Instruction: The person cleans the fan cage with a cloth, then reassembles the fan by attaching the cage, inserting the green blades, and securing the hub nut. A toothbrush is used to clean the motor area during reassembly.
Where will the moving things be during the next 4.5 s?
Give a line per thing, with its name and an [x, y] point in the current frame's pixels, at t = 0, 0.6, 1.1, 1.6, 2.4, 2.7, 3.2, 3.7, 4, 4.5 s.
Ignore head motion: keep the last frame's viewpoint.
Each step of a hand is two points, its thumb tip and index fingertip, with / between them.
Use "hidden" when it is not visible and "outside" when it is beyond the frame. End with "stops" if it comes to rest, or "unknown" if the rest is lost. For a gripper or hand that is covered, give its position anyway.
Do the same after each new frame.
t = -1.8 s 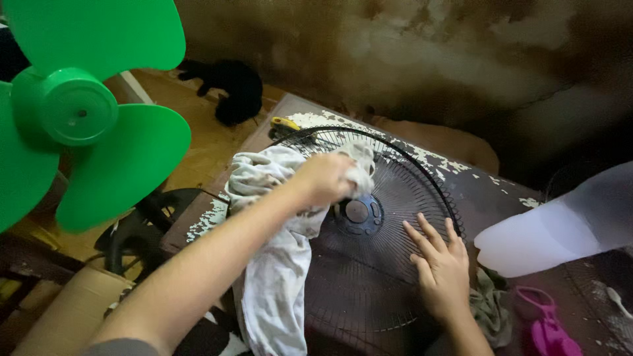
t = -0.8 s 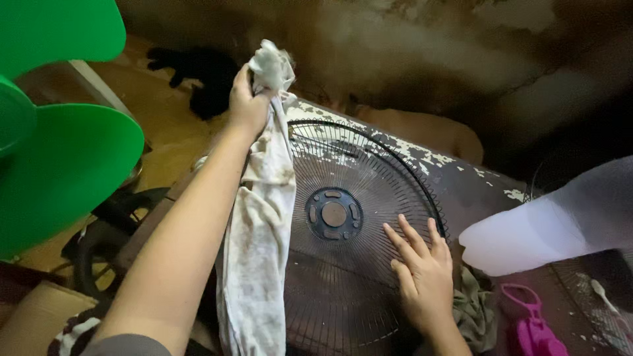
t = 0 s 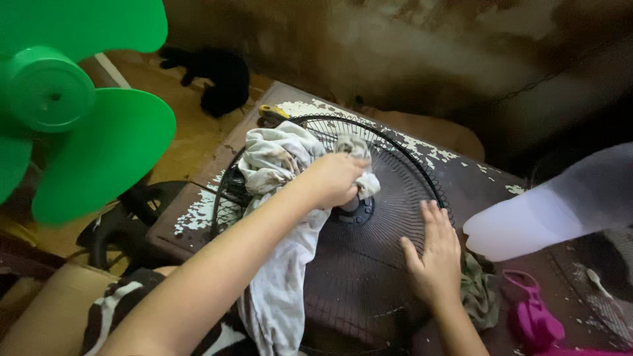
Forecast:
dirty white cloth: [285, 213] [277, 250] [435, 304] [356, 329] [363, 324] outside [388, 322] [401, 292] [416, 290] [419, 296]
left hand: [353, 188]/[363, 175] [319, 322]/[351, 298] [401, 351]/[453, 244] [331, 265]/[345, 223] [332, 265]/[349, 224] [339, 263]/[347, 227] [336, 262]/[350, 226] [362, 223]/[366, 192] [376, 209]/[369, 169] [376, 212]/[369, 173]
right hand: [402, 237]/[426, 202] [410, 238]/[421, 212] [491, 247]/[464, 241] [350, 354]/[354, 314] outside/[367, 330] outside/[441, 337] [396, 313]/[405, 285] [398, 254]/[415, 222] [409, 251]/[421, 232] [455, 226]/[458, 222]

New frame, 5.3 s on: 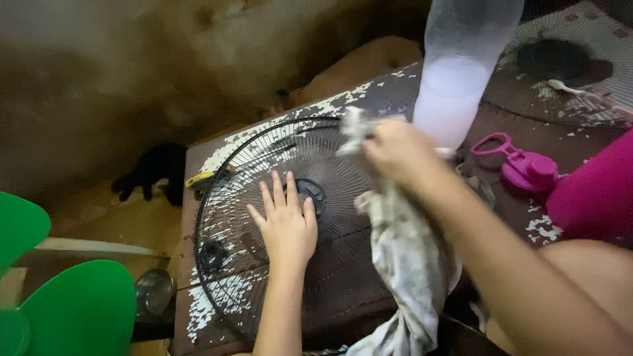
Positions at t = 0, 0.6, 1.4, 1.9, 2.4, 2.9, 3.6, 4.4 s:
dirty white cloth: [408, 247] [393, 233] [407, 134] outside [529, 71] stops
green three-blade fan propeller: [20, 316] [20, 316] [20, 316] [20, 316] [20, 316] outside [22, 299] [7, 316]
left hand: [308, 199]/[287, 173] [321, 199]/[288, 174] [314, 201]/[292, 168] [318, 194]/[288, 169] [312, 196]/[286, 173] outside outside outside
right hand: [368, 146]/[375, 148] [329, 171]/[326, 154] outside outside outside [266, 246]/[258, 225] [298, 224]/[295, 213] [308, 231]/[301, 221]

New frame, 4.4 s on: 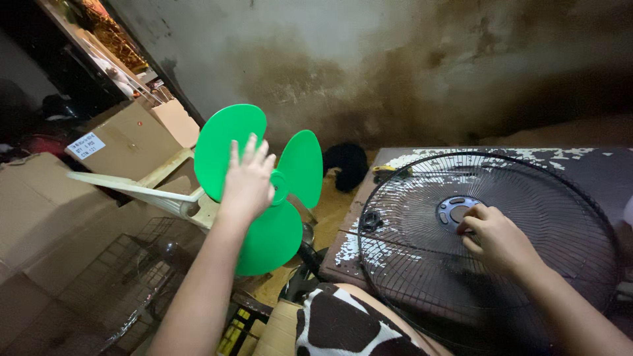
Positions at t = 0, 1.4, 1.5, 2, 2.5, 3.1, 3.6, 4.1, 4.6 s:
black wire fan cage: [462, 216] [462, 216] [462, 216] [462, 216] [462, 216] [462, 216] [462, 216] [457, 228] [469, 218]
green three-blade fan propeller: [272, 188] [271, 183] [265, 183] [267, 180] [384, 152] [440, 193] [436, 166] [467, 131] [473, 133]
left hand: [267, 184]/[272, 153] [222, 204]/[214, 191] [211, 199]/[193, 177] [251, 174]/[239, 161] [295, 192]/[277, 163] [364, 226]/[361, 215] [348, 202]/[350, 191] [377, 237]/[348, 233] [341, 222]/[359, 223]
right hand: [464, 241]/[461, 231] [309, 228]/[316, 187] [280, 216]/[295, 170] [264, 201]/[275, 162] [372, 164]/[393, 142] [485, 191]/[470, 182] [558, 181]/[527, 154] [551, 176]/[544, 150] [566, 174]/[561, 149]

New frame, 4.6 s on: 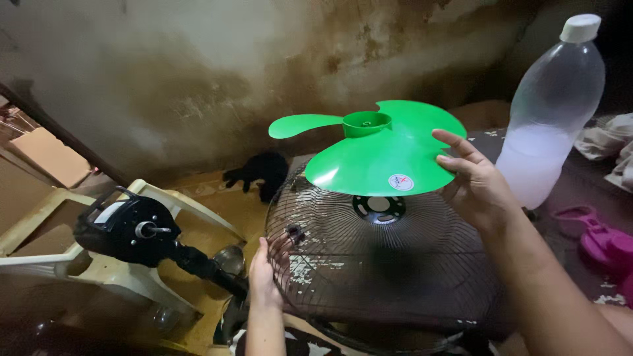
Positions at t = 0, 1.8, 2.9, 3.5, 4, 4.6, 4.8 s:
black wire fan cage: [378, 210] outside [84, 140] [98, 202] [109, 214] [122, 209] [112, 196]
green three-blade fan propeller: [367, 129] [389, 192] stops
left hand: [260, 238]/[279, 235] outside [104, 295]/outside outside outside/[37, 351] outside/[15, 331] outside/[1, 324]
right hand: [444, 158]/[437, 135] [368, 187]/[349, 163] [19, 55]/[48, 16] [211, 152]/[221, 130] [242, 202]/[248, 183] [250, 201]/[248, 196] [258, 188]/[257, 181]

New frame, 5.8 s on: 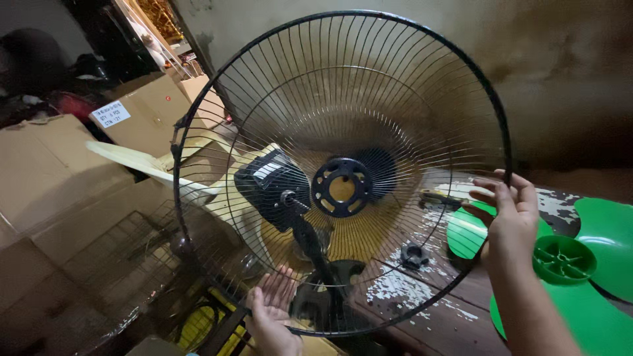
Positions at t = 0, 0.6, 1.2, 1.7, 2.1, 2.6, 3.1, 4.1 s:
black wire fan cage: [341, 187] [297, 207] [298, 209] [301, 208] [292, 205] [299, 191] [327, 194] [336, 201]
left hand: [254, 291]/[270, 272] [199, 311]/[220, 292] [191, 322]/[215, 302] [197, 320]/[217, 297] [199, 314]/[229, 296] [200, 320]/[230, 291] [181, 298]/[192, 281] [203, 179]/[200, 143]
right hand: [501, 185]/[498, 176] [408, 206]/[409, 193] [419, 197]/[412, 193] [414, 202]/[417, 185] [411, 201]/[412, 182] [415, 208]/[414, 192] [460, 178]/[444, 175] [452, 196]/[454, 183]

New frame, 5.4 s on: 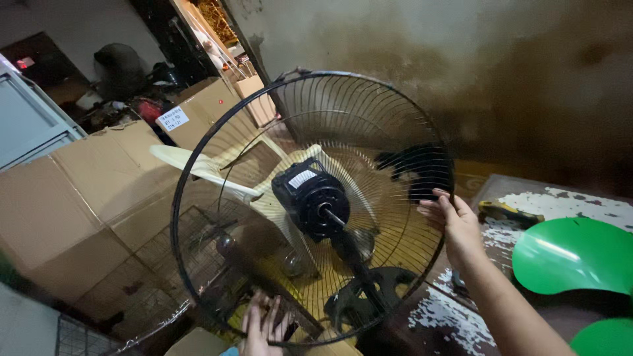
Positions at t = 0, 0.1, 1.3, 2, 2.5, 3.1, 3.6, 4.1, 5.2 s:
black wire fan cage: [321, 210] [322, 210] [321, 208] [324, 207] [335, 205] [326, 202] [317, 196] [312, 200] [312, 200]
left hand: [252, 305]/[258, 296] [249, 307]/[261, 297] [248, 308]/[257, 296] [265, 307]/[218, 313] [326, 231]/[295, 191] [325, 225]/[284, 201] [322, 222]/[289, 202] [317, 223]/[282, 205] [321, 218]/[301, 195]
right hand: [444, 197]/[437, 189] [437, 202]/[444, 191] [410, 250]/[434, 225] [415, 254]/[440, 226] [443, 235]/[464, 214] [350, 205]/[362, 179] [323, 196]/[334, 155] [316, 213]/[320, 167] [319, 211]/[324, 175]

